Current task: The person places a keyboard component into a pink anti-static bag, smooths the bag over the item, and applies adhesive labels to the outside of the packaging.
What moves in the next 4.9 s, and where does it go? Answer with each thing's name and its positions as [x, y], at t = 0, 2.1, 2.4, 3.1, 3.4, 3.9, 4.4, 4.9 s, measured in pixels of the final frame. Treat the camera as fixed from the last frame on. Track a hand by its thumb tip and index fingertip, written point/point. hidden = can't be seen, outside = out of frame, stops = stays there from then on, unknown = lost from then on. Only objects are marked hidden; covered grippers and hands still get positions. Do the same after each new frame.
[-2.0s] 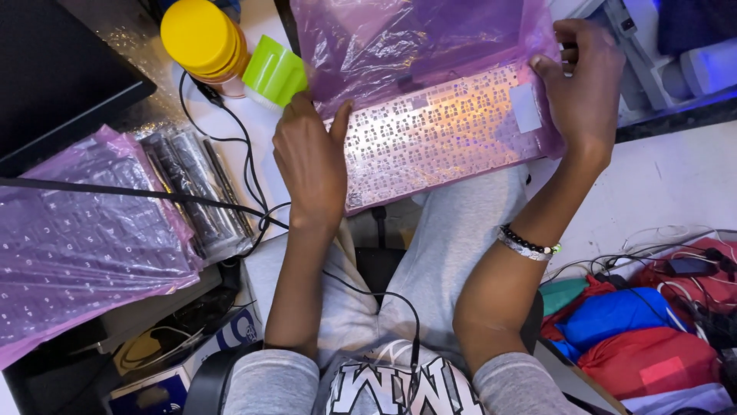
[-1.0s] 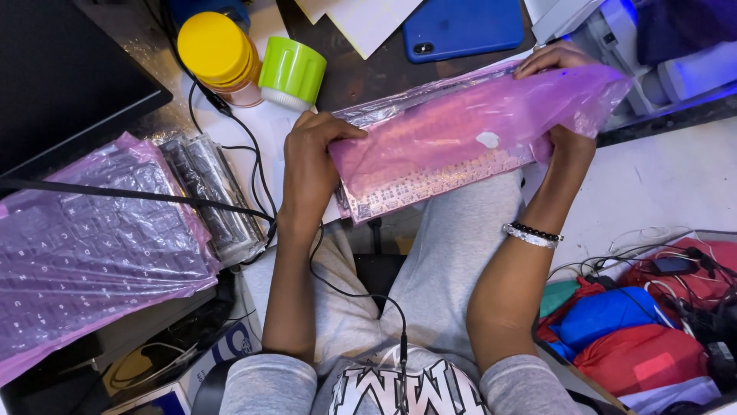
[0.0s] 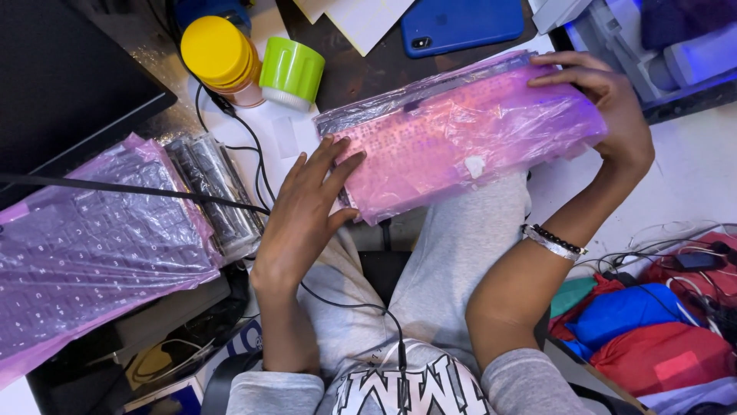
keyboard in pink anti-static bag: [451, 138] [439, 115] [436, 120] [433, 117] [429, 124] stops
right hand: [536, 111]/[532, 81] [518, 36]/[534, 23] [505, 39]/[528, 34] [502, 45]/[514, 31] [506, 55]/[515, 33] [491, 59]/[499, 13] [493, 43]/[497, 46] [503, 43]/[509, 10]

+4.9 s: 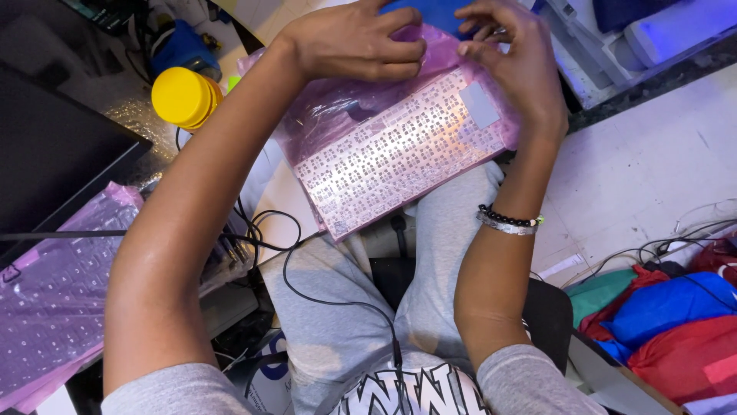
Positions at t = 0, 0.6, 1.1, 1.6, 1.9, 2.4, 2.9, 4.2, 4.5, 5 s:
keyboard in pink anti-static bag: [400, 138] [400, 137] [401, 138] [398, 137] [397, 138] [405, 139] [399, 141] [375, 131] [378, 134] [375, 138]
left hand: [402, 49]/[409, 57] [411, 69]/[411, 66] [394, 78]/[410, 82] [421, 54]/[404, 31] [406, 70]/[395, 34] [408, 40]/[413, 49] [384, 95]/[360, 45] [295, 142]/[295, 136] [299, 155]/[313, 131] [331, 129]/[294, 104]
right hand: [458, 48]/[455, 16] [457, 64]/[468, 31] [438, 56]/[434, 32] [419, 55]/[434, 49] [434, 44]/[425, 35] [433, 62]/[435, 48] [400, 72]/[404, 44] [393, 64]/[409, 56] [392, 68]/[409, 58] [390, 73]/[404, 63]

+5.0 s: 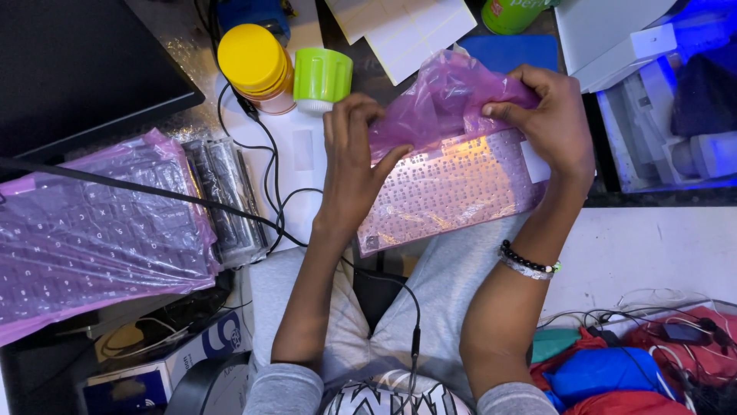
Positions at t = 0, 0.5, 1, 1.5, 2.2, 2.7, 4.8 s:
left hand: [412, 146]/[386, 111] [455, 136]/[424, 66] [413, 61]/[425, 50] [420, 90]/[399, 56] [436, 47]/[424, 60] [469, 65]/[456, 43] [461, 68]/[483, 60]
right hand: [479, 108]/[500, 105] [477, 110]/[490, 84] [479, 103]/[493, 92] [483, 103]/[497, 94] [485, 100]/[502, 94] [487, 97]/[503, 93] [479, 108]/[507, 86]

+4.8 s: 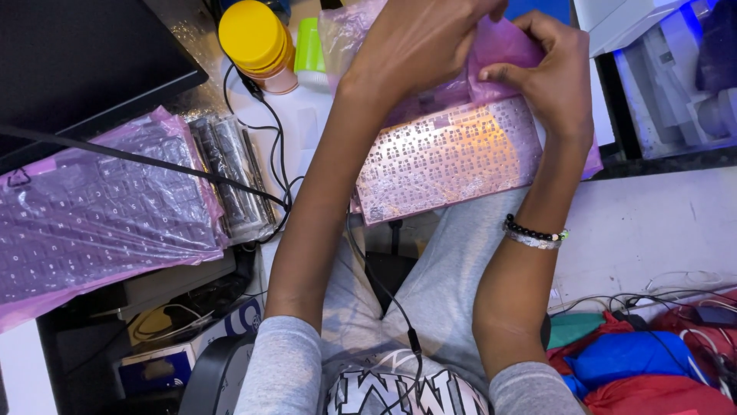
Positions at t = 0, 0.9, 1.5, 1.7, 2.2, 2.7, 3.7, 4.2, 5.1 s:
right hand: [473, 74]/[500, 47] [500, 82]/[536, 80] [496, 80]/[524, 77] [496, 82]/[521, 79] [496, 83]/[525, 81] [497, 83]/[515, 75] [496, 83]/[523, 83] stops

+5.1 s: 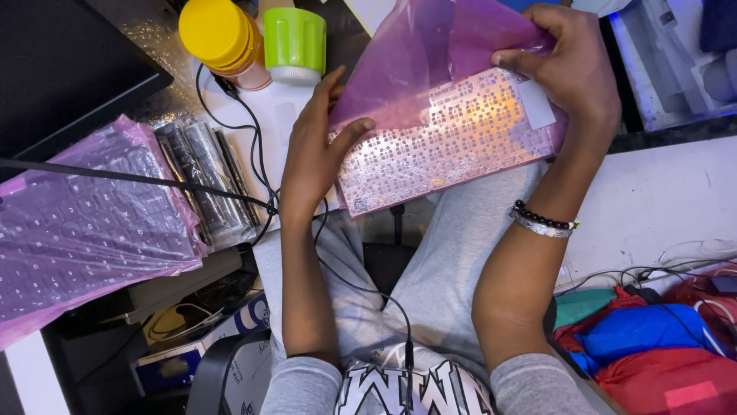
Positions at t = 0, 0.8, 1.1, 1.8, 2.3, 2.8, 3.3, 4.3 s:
keyboard in pink anti-static bag: [447, 120] [449, 134] [449, 135] [448, 135] [449, 129] stops
left hand: [374, 118]/[340, 64] [367, 116]/[373, 111] [361, 133]/[389, 111] [442, 199]/[407, 140] [423, 174]/[405, 138] [425, 176]/[443, 154] [427, 181]/[440, 155] [410, 152]/[424, 155]
right hand: [492, 56]/[516, 54] [501, 72]/[498, 51] [495, 64]/[496, 64] [504, 116]/[485, 76] [498, 159]/[488, 97] [499, 170]/[482, 120] [486, 154]/[477, 140] [490, 132]/[487, 135]

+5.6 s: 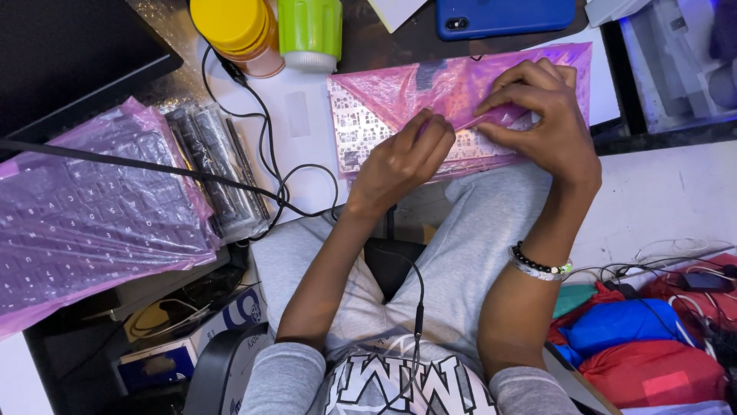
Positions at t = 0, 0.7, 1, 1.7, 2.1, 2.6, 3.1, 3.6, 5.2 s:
keyboard in pink anti-static bag: [458, 115] [459, 115] [458, 118] [462, 121] [462, 121] [461, 124] [462, 126] [469, 118] [472, 122]
left hand: [434, 117]/[440, 130] [448, 166]/[444, 142] [450, 166]/[444, 148] [453, 166]/[445, 152] [464, 174]/[456, 157] [491, 183]/[482, 143] [472, 157]/[497, 144] [480, 149]/[479, 139] [481, 156]/[481, 143]
right hand: [471, 130]/[478, 112] [476, 158]/[477, 128] [477, 166]/[483, 142] [490, 156]/[495, 147] [508, 139]/[500, 139] [506, 141]/[501, 143] outside outside unknown

